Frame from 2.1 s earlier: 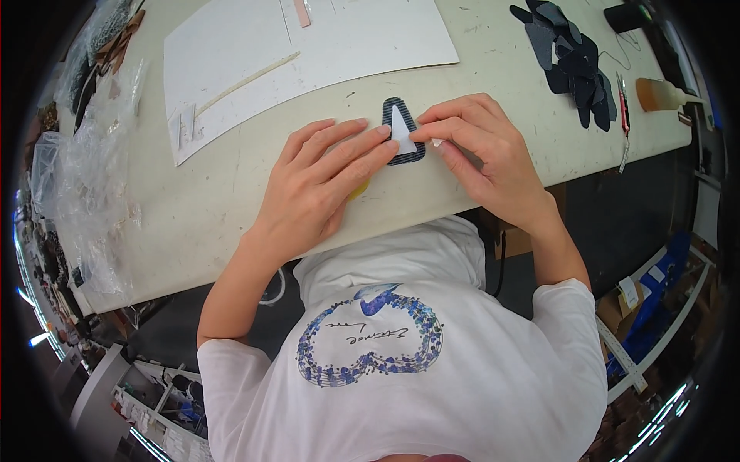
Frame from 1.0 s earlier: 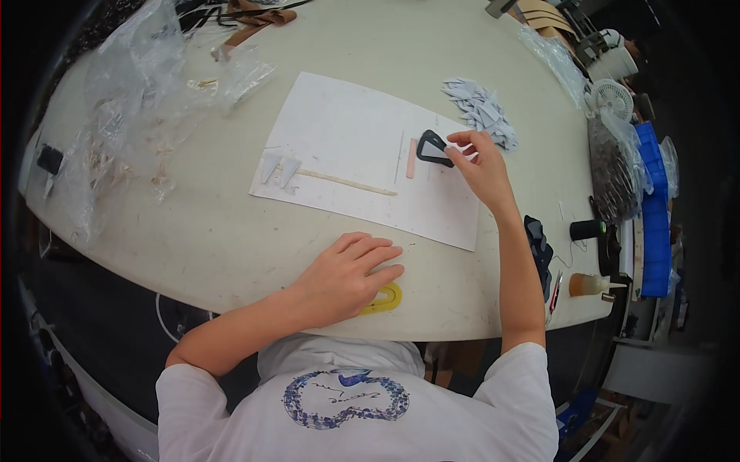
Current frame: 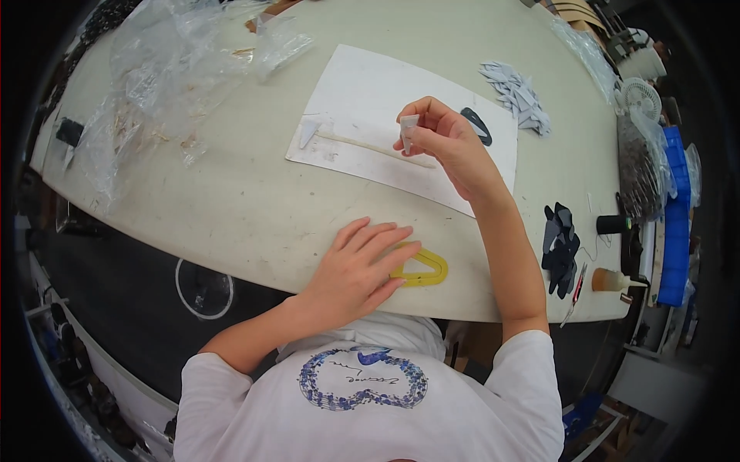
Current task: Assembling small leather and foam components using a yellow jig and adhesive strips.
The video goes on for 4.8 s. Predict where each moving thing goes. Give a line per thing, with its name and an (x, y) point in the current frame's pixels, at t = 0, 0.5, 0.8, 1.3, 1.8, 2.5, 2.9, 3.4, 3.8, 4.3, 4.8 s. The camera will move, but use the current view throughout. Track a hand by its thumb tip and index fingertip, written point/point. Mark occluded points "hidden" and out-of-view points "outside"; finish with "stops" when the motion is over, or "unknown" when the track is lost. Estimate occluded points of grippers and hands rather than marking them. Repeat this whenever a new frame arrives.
white foam triangle: (408, 132) (449, 253) (439, 263) (430, 274) stops
left hand: (396, 280)/(413, 244) (434, 253)/(440, 223) (426, 266)/(435, 227) (398, 295)/(416, 247) (389, 287)/(412, 275) (387, 286)/(411, 276) (389, 287)/(412, 276) (395, 293)/(423, 278) (394, 292)/(424, 278) (405, 300)/(419, 278) (406, 300)/(418, 278)
right hand: (405, 128)/(404, 124) (452, 262)/(450, 234) (446, 270)/(443, 263) (439, 285)/(446, 283) (442, 284)/(448, 284) (440, 282)/(447, 285) (440, 281)/(446, 283) (439, 282)/(449, 285) (441, 282)/(450, 285) (456, 297)/(445, 279) (454, 297)/(440, 280)

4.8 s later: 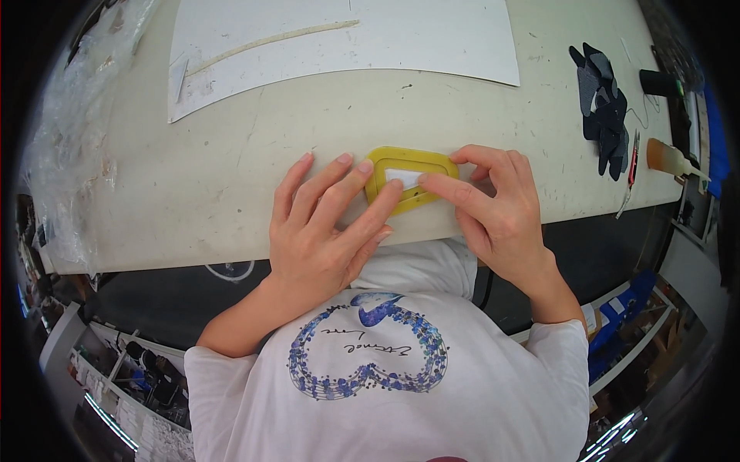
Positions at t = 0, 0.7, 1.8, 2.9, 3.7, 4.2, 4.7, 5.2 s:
white foam triangle: (404, 178) (402, 177) (399, 177) (428, 179) (424, 177) (425, 174) (412, 177) (404, 174)
yellow triangular jig: (407, 178) (407, 176) (398, 177) (423, 181) (423, 178) (424, 176) (411, 177) (405, 174)
left hand: (383, 225)/(393, 188) (361, 214)/(398, 188) (348, 215)/(387, 187) (403, 221)/(408, 179) (405, 221)/(416, 191) (406, 223)/(417, 190) (368, 214)/(393, 177) (359, 214)/(400, 189)
right hand: (460, 200)/(428, 184) (454, 199)/(428, 181) (463, 192)/(439, 177) (469, 177)/(467, 164) (461, 171)/(466, 164) (481, 178)/(467, 159) (469, 199)/(451, 179) (460, 197)/(424, 182)

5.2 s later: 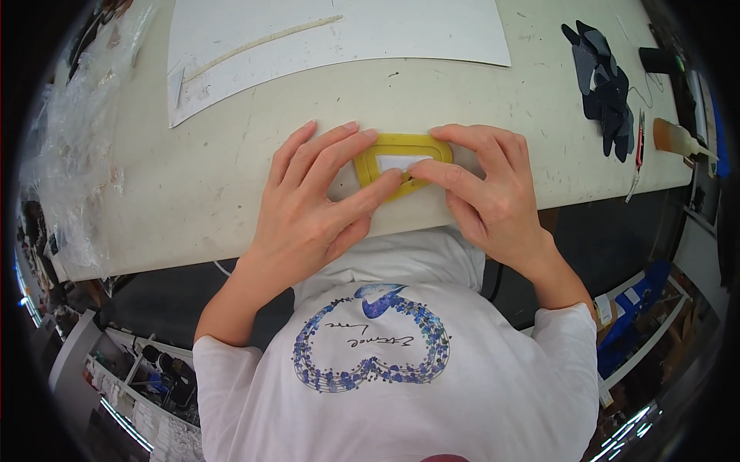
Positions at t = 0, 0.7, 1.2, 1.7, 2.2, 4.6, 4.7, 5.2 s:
left hand: (357, 206)/(396, 178) (354, 206)/(390, 174) (356, 205)/(392, 172) (368, 206)/(397, 171) (364, 203)/(402, 166) (378, 203)/(399, 169) (377, 204)/(399, 169) (370, 210)/(395, 173)
right hand: (459, 184)/(419, 169) (452, 179)/(426, 166) (459, 182)/(428, 165) (451, 179)/(428, 163) (451, 171)/(443, 155) (438, 169)/(438, 159) (454, 160)/(446, 148) (464, 187)/(433, 165)

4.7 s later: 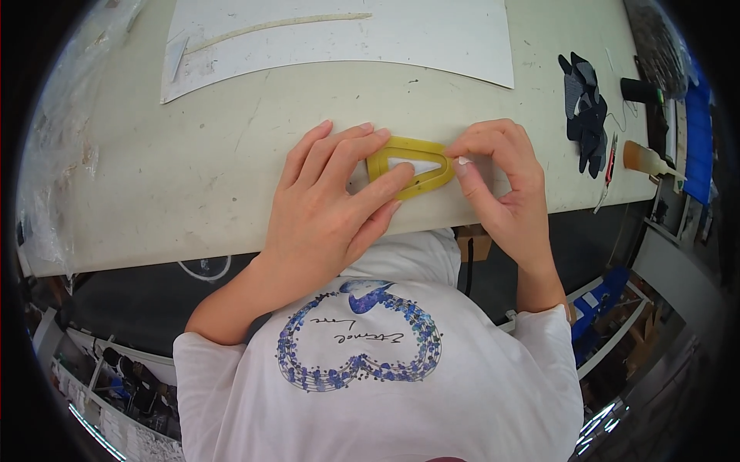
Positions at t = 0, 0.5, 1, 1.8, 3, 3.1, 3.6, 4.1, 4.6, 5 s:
black leather triangle: hidden hidden hidden hidden (597, 84) (587, 100) (419, 199) (420, 181) (419, 181) (414, 168)
left hand: (377, 205)/(406, 172) (369, 210)/(401, 176) (361, 207)/(406, 176) (358, 210)/(390, 171) (375, 200)/(401, 130) (376, 197)/(404, 128) (385, 193)/(393, 179) (339, 198)/(359, 172) (340, 203)/(362, 176) (352, 214)/(385, 175)
right hand: (458, 168)/(453, 156) (459, 193)/(437, 171) (457, 193)/(436, 171) (455, 193)/(429, 173) (600, 94)/(592, 85) (601, 100)/(587, 85) (423, 205)/(413, 188) (413, 201)/(425, 190) (409, 192)/(430, 181) (412, 175)/(436, 170)

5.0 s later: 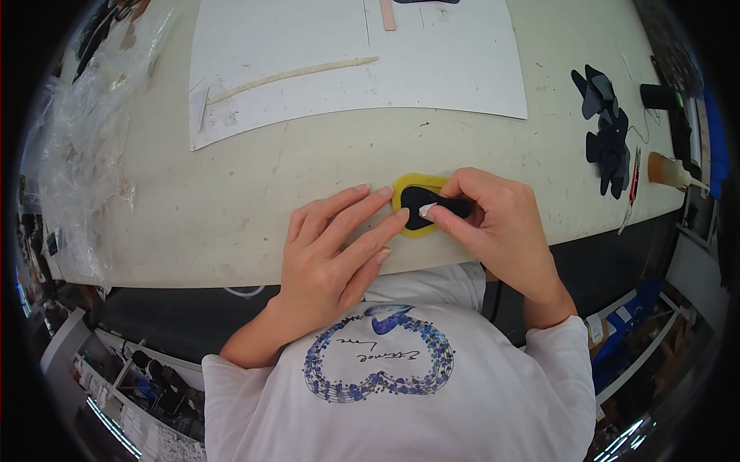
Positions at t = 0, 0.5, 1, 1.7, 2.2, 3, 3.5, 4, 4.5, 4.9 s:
left hand: (373, 250)/(401, 215) (377, 245)/(409, 204) (379, 242)/(411, 203) (374, 239)/(405, 201) (374, 245)/(409, 213) (372, 241)/(410, 201) (386, 238)/(404, 185) (413, 257)/(409, 190) (410, 280)/(415, 202) (410, 278)/(428, 209)
right hand: (427, 213)/(451, 206) (428, 211)/(452, 205) (436, 213)/(461, 208) (450, 207)/(470, 210) (451, 206)/(474, 210) (450, 206)/(472, 209) (450, 204)/(472, 208) (448, 207)/(471, 207) (446, 204)/(469, 206) (455, 207)/(473, 209)

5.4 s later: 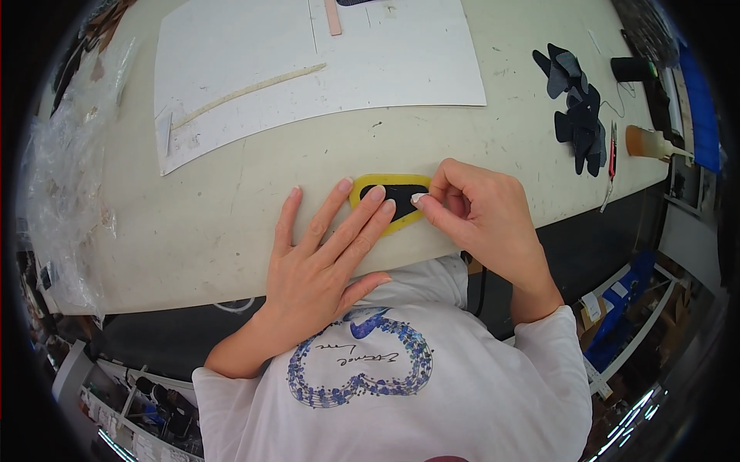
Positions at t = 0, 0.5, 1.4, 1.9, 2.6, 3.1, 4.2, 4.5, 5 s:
left hand: (383, 281)/(386, 208) (395, 278)/(400, 200) (414, 277)/(424, 188) (379, 267)/(347, 173) (350, 231)/(366, 182) (350, 241)/(372, 194) (401, 258)/(392, 186) (387, 265)/(367, 187) (391, 268)/(391, 198)
right hand: (423, 203)/(442, 204) (419, 203)/(441, 201) (453, 183)/(459, 190) (442, 215)/(416, 195) (435, 211)/(408, 193) (421, 219)/(393, 200) (441, 219)/(425, 184) (444, 218)/(428, 183) (439, 224)/(414, 196)

